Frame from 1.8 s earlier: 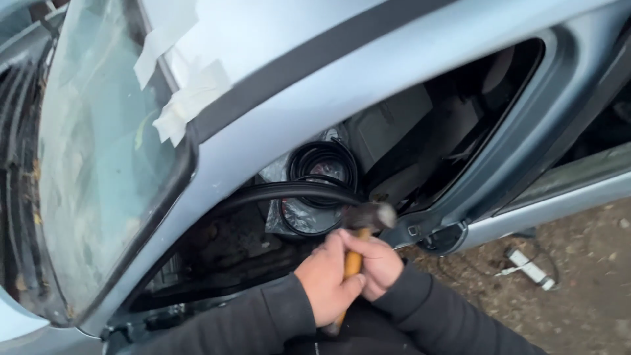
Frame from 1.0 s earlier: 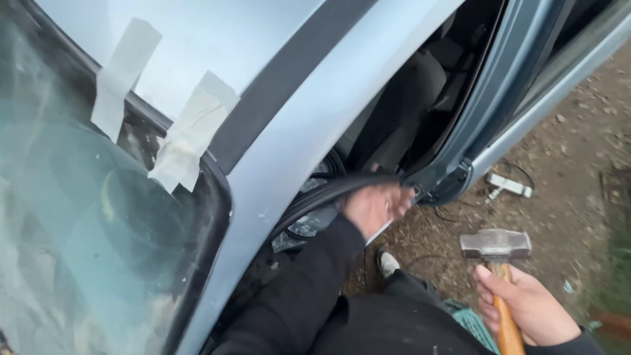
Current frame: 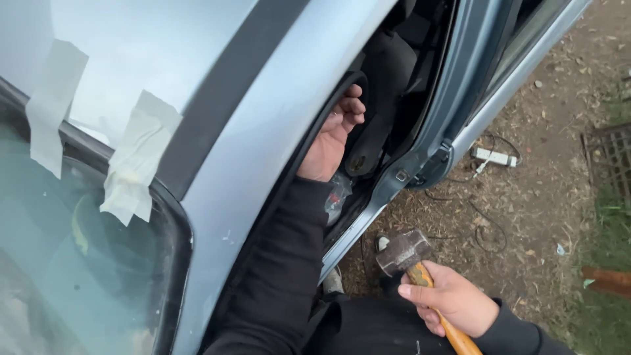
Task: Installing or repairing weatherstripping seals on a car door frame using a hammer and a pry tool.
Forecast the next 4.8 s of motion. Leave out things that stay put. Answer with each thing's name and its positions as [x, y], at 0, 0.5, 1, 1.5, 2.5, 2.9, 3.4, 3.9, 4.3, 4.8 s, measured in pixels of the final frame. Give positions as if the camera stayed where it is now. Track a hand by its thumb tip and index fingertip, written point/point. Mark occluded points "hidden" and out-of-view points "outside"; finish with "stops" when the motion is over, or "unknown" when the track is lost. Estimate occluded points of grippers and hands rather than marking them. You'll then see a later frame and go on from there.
hammer with orange wooden handle: [424, 284] [425, 276] [418, 279] [406, 268] [348, 252] [349, 261] [349, 263] [333, 277] [336, 280] [320, 284]
black rubber weatherstrip seal: [330, 103] [330, 112] [315, 123] [327, 120] [337, 114] [336, 117] [342, 124] [344, 125] [342, 119] [322, 125]
left hand: [339, 117]/[345, 81] [338, 123]/[347, 87] [345, 132]/[355, 93] [343, 124]/[355, 96] [318, 88]/[348, 80] [335, 124]/[346, 94] [340, 119]/[350, 93] [339, 112]/[352, 93] [314, 98]/[337, 90] [318, 109]/[329, 96]
right hand: [403, 289]/[406, 287] [413, 272]/[402, 275] [406, 275]/[397, 278] [395, 260]/[382, 267] [332, 251]/[327, 243] [327, 253]/[329, 250] [335, 258]/[331, 251] [320, 273]/[316, 269] [315, 285]/[320, 283] [308, 289]/[307, 286]

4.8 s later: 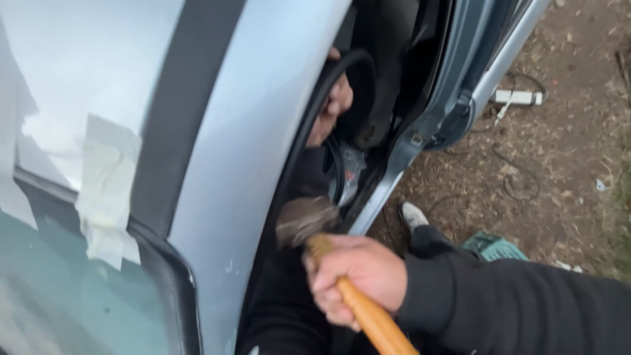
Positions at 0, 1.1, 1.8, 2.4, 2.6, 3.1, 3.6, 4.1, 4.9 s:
hammer with orange wooden handle: [333, 270] [368, 258] [334, 251] [357, 261] [350, 268] [338, 285] [334, 276] [352, 283] [369, 311]
black rubber weatherstrip seal: [320, 93] [333, 96] [343, 82] [330, 91] [321, 88] [331, 97] [331, 92] [352, 128] [352, 128]
left hand: [328, 73]/[340, 56] [316, 75]/[335, 64] [318, 73]/[344, 80] [335, 71]/[350, 58] [327, 84]/[338, 64] [336, 89]/[338, 62] [319, 85]/[333, 66] [347, 206]/[342, 198] [294, 326]/outside
right hand: [321, 276]/[319, 273] [336, 259]/[340, 258] [320, 242]/[332, 251] [326, 267]/[329, 261] [328, 273]/[332, 270] [327, 290]/[324, 286] [330, 289]/[340, 294] [339, 286]/[338, 279] [345, 301]/[351, 296]

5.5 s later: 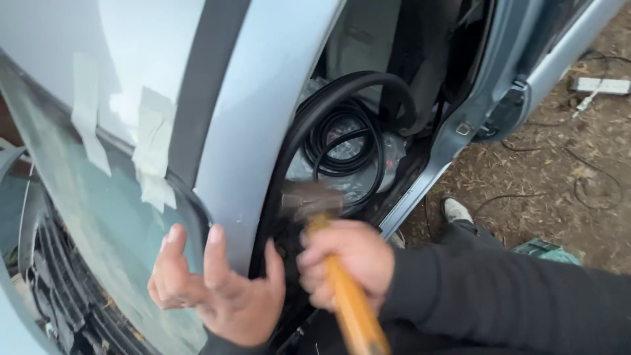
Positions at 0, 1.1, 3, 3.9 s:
hammer with orange wooden handle: [330, 256] [333, 227] [339, 212] [487, 287]
black rubber weatherstrip seal: [317, 104] [317, 104] [317, 104] [245, 210]
left hand: [258, 240]/[217, 230] [251, 265]/[184, 269] unknown
right hand: [312, 245]/[322, 250] [320, 227]/[313, 219] [324, 208]/[322, 206] [482, 299]/[473, 274]

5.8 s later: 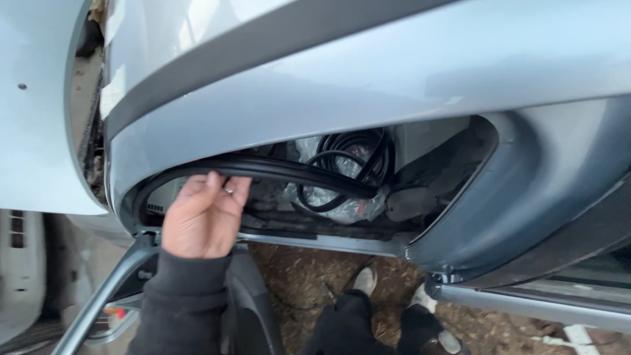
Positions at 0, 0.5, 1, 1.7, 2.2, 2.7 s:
hammer with orange wooden handle: [446, 345] [460, 337] [474, 329] [437, 257] hidden hidden
black rubber weatherstrip seal: [261, 168] [302, 123] [323, 148] [281, 122] [257, 107] hidden
left hand: [212, 173]/[226, 157] [242, 151]/[249, 130] [266, 185]/[268, 169] [409, 267]/[400, 252] unknown

